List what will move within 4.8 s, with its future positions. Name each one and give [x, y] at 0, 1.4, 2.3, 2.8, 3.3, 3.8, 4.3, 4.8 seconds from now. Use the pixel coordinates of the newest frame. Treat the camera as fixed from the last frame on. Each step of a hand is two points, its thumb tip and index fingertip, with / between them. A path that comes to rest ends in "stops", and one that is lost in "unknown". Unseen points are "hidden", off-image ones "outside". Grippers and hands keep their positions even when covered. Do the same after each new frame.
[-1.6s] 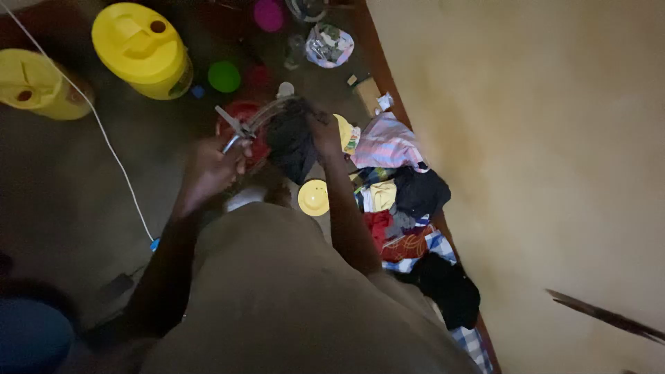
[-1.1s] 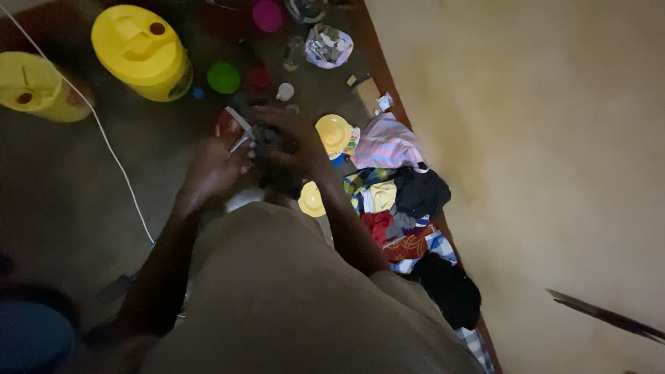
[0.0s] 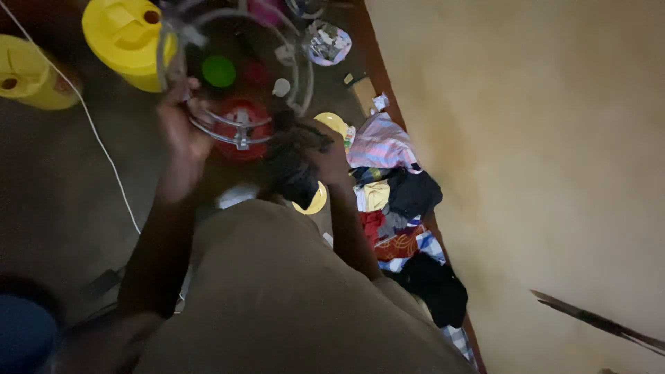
round metal burner grate: [235, 69] [211, 61] [235, 75] [223, 61] [271, 72] [254, 77] [268, 86] [246, 84]
dark cloth rag: [294, 161] [285, 148] [254, 133] [278, 165] [247, 91] [259, 103] [279, 112] [268, 132]
left hand: [179, 80]/[183, 76] [183, 65]/[182, 47] [234, 70]/[243, 78] [175, 57]/[191, 47] [221, 101]/[230, 93] [223, 100]/[248, 92] [243, 102]/[257, 64] [226, 70]/[244, 66]
right hand: [299, 148]/[297, 126] [287, 129]/[293, 109] [249, 149]/[239, 139] [274, 151]/[283, 127] [233, 92]/[266, 56] [243, 103]/[250, 87] [270, 107]/[274, 88] [257, 150]/[263, 109]

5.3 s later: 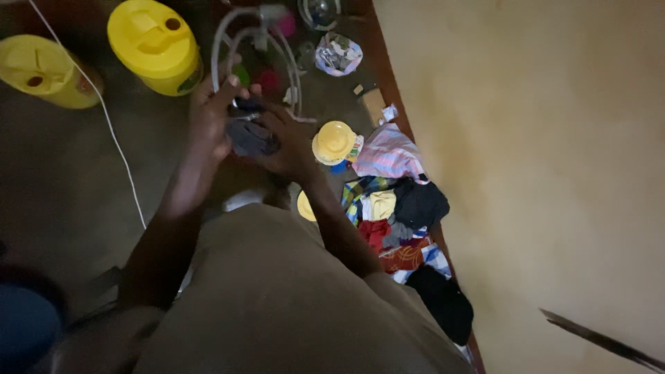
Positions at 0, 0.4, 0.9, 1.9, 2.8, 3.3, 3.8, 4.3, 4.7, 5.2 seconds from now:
round metal burner grate: [256, 71] [246, 60] [254, 61] [250, 56] [236, 63] [224, 60] [236, 66] [231, 54] [225, 79] [259, 109]
dark cloth rag: [250, 133] [253, 120] [278, 124] [275, 138] [252, 137] [277, 130] [291, 118] [248, 158] [263, 163] [263, 158]
left hand: [235, 77]/[239, 63] [236, 83]/[227, 49] [236, 88]/[230, 51] [231, 79]/[225, 50] [217, 74]/[225, 67] [213, 78]/[220, 60] [221, 82]/[229, 64] [208, 74]/[215, 53] [219, 75]/[220, 55] [218, 99]/[245, 76]
right hand: [247, 155]/[253, 116] [247, 139]/[254, 103] [274, 127]/[280, 101] [294, 106]/[291, 87] [251, 147]/[259, 103] [271, 122]/[292, 88] [285, 107]/[299, 86] [241, 152]/[254, 118] [262, 151]/[266, 120] [271, 141]/[274, 113]

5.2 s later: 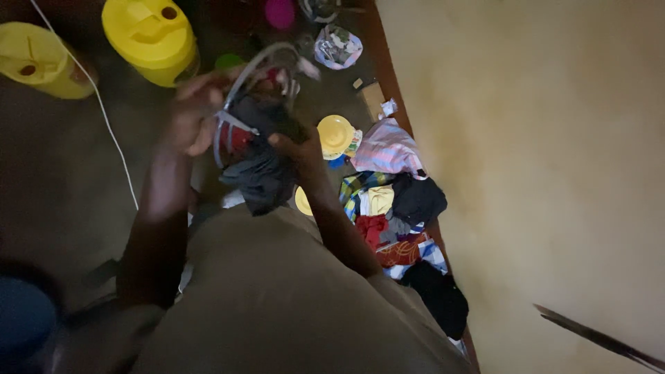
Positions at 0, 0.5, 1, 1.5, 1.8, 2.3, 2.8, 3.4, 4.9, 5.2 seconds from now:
round metal burner grate: [258, 106] [258, 125] [257, 123] [253, 121] [254, 122] [264, 127] [265, 122] [279, 112] [267, 111] [264, 117]
dark cloth rag: [262, 156] [261, 151] [264, 141] [288, 125] [273, 128] [289, 132] [291, 130] [294, 125] [286, 142] [291, 148]
left hand: [217, 96]/[245, 72] [243, 138]/[255, 112] [246, 135]/[257, 104] [258, 148]/[258, 94] [252, 142]/[261, 94] [260, 165]/[270, 118] [269, 156]/[270, 122] [280, 121]/[281, 111] [274, 125]/[264, 124] [274, 128]/[266, 135]
right hand: [271, 138]/[273, 110] [263, 136]/[270, 109] [268, 126]/[273, 98] [295, 102]/[301, 95] [287, 112]/[296, 106] [308, 102]/[307, 92] [302, 111]/[308, 91] [305, 112]/[321, 82] [291, 117]/[297, 102] [303, 107]/[302, 96]

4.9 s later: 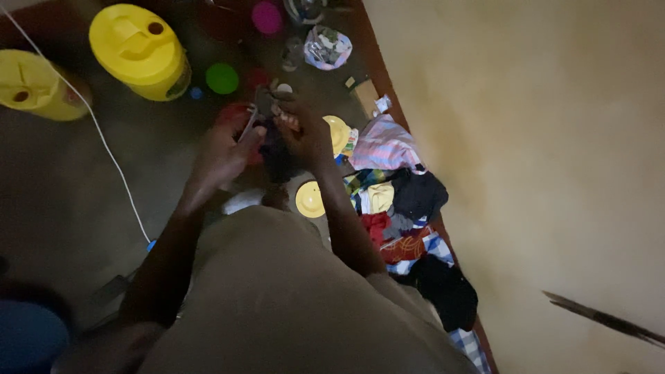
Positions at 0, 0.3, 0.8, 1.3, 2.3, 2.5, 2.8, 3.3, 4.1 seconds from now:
round metal burner grate: [255, 116] [253, 123] [258, 120] [241, 105] [257, 118] [253, 115] [249, 108] [247, 109] [250, 113]
dark cloth rag: [276, 145] [282, 151] [280, 153] [284, 145] [274, 159] [274, 164] [272, 168] [268, 169] [271, 173]
left hand: [263, 130]/[254, 129] [263, 132]/[256, 140] [264, 133]/[257, 142] [244, 116]/[250, 115] [265, 133]/[264, 130] [255, 137]/[258, 138] [254, 133]/[254, 126] [251, 129]/[256, 120] [254, 139]/[250, 132]
right hand: [279, 120]/[284, 105] [291, 110]/[289, 99] [282, 120]/[281, 113] [320, 114]/[296, 114] [279, 128]/[281, 114] [282, 129]/[280, 119] [279, 134]/[275, 123] [284, 125]/[280, 110] [280, 127]/[278, 118]

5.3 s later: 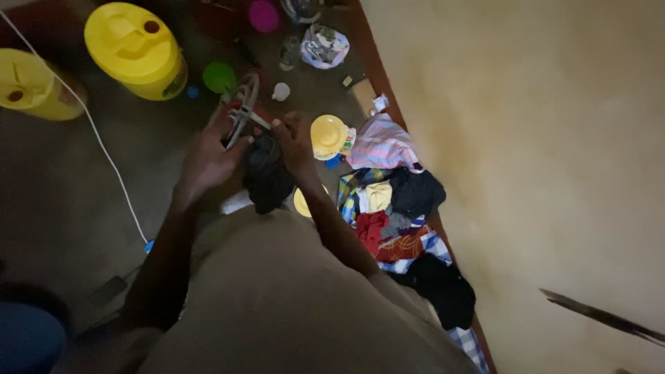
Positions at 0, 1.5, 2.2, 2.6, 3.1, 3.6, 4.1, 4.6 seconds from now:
round metal burner grate: [243, 112] [251, 125] [254, 127] [257, 125] [256, 130] [255, 136] stops
dark cloth rag: [266, 171] [278, 148] [274, 153] [288, 146] [277, 166] [285, 174] [286, 171] [291, 152]
left hand: [250, 140]/[245, 122] [246, 134]/[252, 140] [255, 135]/[258, 142] [249, 141]/[257, 148] [254, 141]/[251, 154] [260, 152]/[245, 152] [261, 152]/[249, 155] [257, 159]/[252, 165]
right hand: [279, 124]/[282, 119] [288, 116]/[292, 107] [284, 117]/[286, 111] [300, 109]/[301, 102] [275, 127]/[273, 106] [272, 124]/[271, 116] [273, 124]/[271, 117] [300, 109]/[299, 104]

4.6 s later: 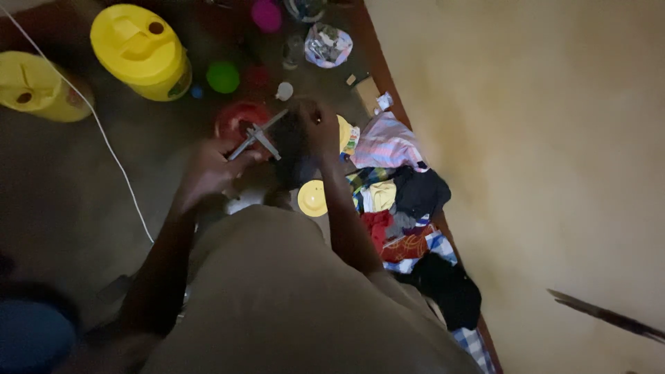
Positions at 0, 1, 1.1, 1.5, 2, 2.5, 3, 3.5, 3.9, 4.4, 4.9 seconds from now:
round metal burner grate: [257, 135] [268, 120] [267, 116] [253, 102] [250, 101] [258, 104] [267, 115] [264, 125] [261, 133] [257, 129] [253, 133]
dark cloth rag: [292, 151] [283, 123] [278, 123] [260, 125] [266, 135] [266, 131] [273, 160] [280, 135] [289, 133] [284, 132] [280, 139]
left hand: [257, 158]/[252, 164] [249, 125]/[253, 129] [249, 123]/[251, 122] [237, 117]/[233, 133] [224, 109]/[230, 126] [235, 119]/[229, 142] [232, 118]/[243, 132] [252, 131]/[255, 133] [256, 138]/[263, 138] [250, 138]/[259, 144] [251, 138]/[258, 152]
right hand: [299, 108]/[299, 102] [330, 112]/[320, 98] [317, 114]/[309, 106] [301, 131]/[301, 108] [295, 118]/[298, 107] [275, 134]/[289, 102] [266, 154]/[277, 127] [287, 126]/[296, 100] [293, 116]/[304, 79] [289, 119]/[302, 104] [286, 121]/[294, 108]

